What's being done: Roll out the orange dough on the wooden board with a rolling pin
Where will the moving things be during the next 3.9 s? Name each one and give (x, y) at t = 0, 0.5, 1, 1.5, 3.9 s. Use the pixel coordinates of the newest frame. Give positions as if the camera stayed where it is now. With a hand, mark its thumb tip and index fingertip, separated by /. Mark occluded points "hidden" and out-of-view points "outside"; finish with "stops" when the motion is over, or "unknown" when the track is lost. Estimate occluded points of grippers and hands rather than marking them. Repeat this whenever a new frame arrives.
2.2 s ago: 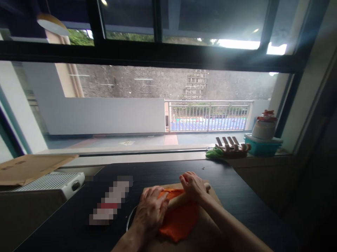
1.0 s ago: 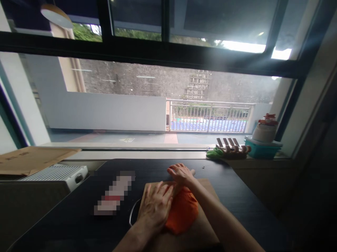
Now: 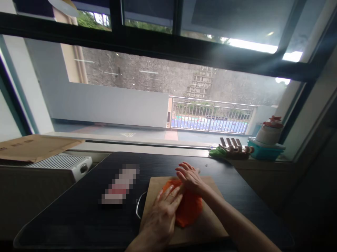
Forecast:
wooden rolling pin: (182, 189) (170, 181) (185, 197) (172, 183) (172, 204)
left hand: (171, 209)/(184, 194) (162, 183)/(166, 180) (180, 206)/(185, 192) (167, 188)/(172, 180) (147, 221)/(153, 213)
right hand: (178, 173)/(175, 171) (164, 163)/(166, 160) (190, 185)/(186, 177) (167, 167)/(169, 161) (153, 190)/(153, 185)

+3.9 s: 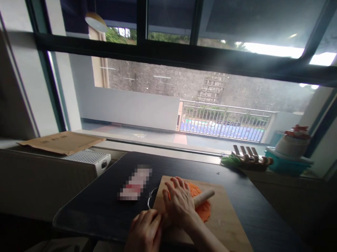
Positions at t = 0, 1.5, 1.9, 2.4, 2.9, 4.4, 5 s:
wooden rolling pin: (184, 208) (175, 206) (180, 212) (177, 195) (184, 215) (186, 204) (176, 218)
left hand: (161, 221)/(166, 214) (153, 206)/(156, 213) (156, 220)/(158, 224) (158, 187)/(161, 193) (166, 194)/(169, 190) (181, 174)/(179, 167) (166, 196)/(170, 184)
right hand: (166, 191)/(165, 186) (166, 184)/(164, 180) (172, 196)/(170, 187) (172, 171)/(169, 166) (203, 200)/(196, 193) (202, 210)/(197, 212) (188, 240)/(179, 228)

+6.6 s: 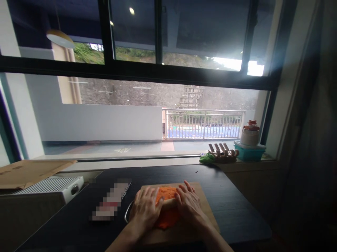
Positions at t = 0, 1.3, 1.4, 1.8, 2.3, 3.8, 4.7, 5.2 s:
wooden rolling pin: (168, 204) (155, 198) (155, 198) (161, 211) (154, 201) (159, 206) (163, 211) (168, 213)
right hand: (177, 193)/(175, 189) (168, 179)/(170, 179) (168, 179)/(170, 180) (179, 194)/(179, 188) (163, 177)/(166, 175) (174, 182)/(172, 178) (180, 192)/(181, 186) (190, 209)/(187, 195)

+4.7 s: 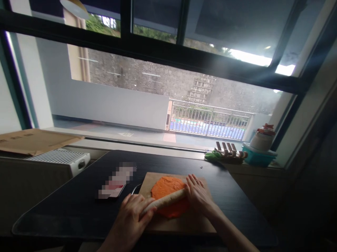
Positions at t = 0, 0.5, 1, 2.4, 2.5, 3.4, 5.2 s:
wooden rolling pin: (167, 200) (172, 203) (184, 185) (182, 187) (179, 189) (182, 187) (178, 178)
left hand: (155, 209)/(157, 201) (146, 210)/(159, 197) unknown
right hand: (185, 185)/(186, 179) (194, 203)/(191, 189) (198, 197)/(194, 195) (193, 198)/(189, 190) (192, 201)/(187, 193) (192, 199)/(189, 191) (190, 163)/(187, 167)

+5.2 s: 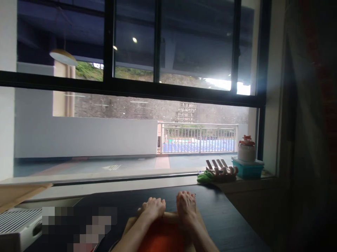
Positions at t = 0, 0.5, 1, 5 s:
wooden rolling pin: (170, 217) (166, 218) (166, 212) (167, 224)
left hand: (164, 205)/(163, 208) (159, 214)/(163, 210) (161, 201)/(163, 201) (166, 214)/(161, 211)
right hand: (180, 195)/(178, 200) (173, 212)/(173, 207) (172, 198)/(175, 199) (173, 215)/(174, 219)

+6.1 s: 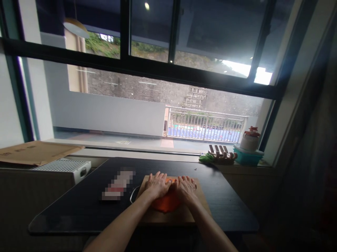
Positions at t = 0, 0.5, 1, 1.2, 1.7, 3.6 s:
wooden rolling pin: (173, 186) (171, 178) (171, 184) (171, 188) (170, 179) (157, 200)
left hand: (171, 180)/(166, 175) (169, 169)/(165, 167) (170, 176)/(166, 179) (169, 183)/(166, 177) (169, 171)/(166, 170) unknown
right hand: (177, 181)/(177, 181) (176, 169)/(176, 173) (176, 178)/(176, 181) (176, 183)/(177, 178) (174, 171)/(175, 175) (169, 173)/(168, 174)

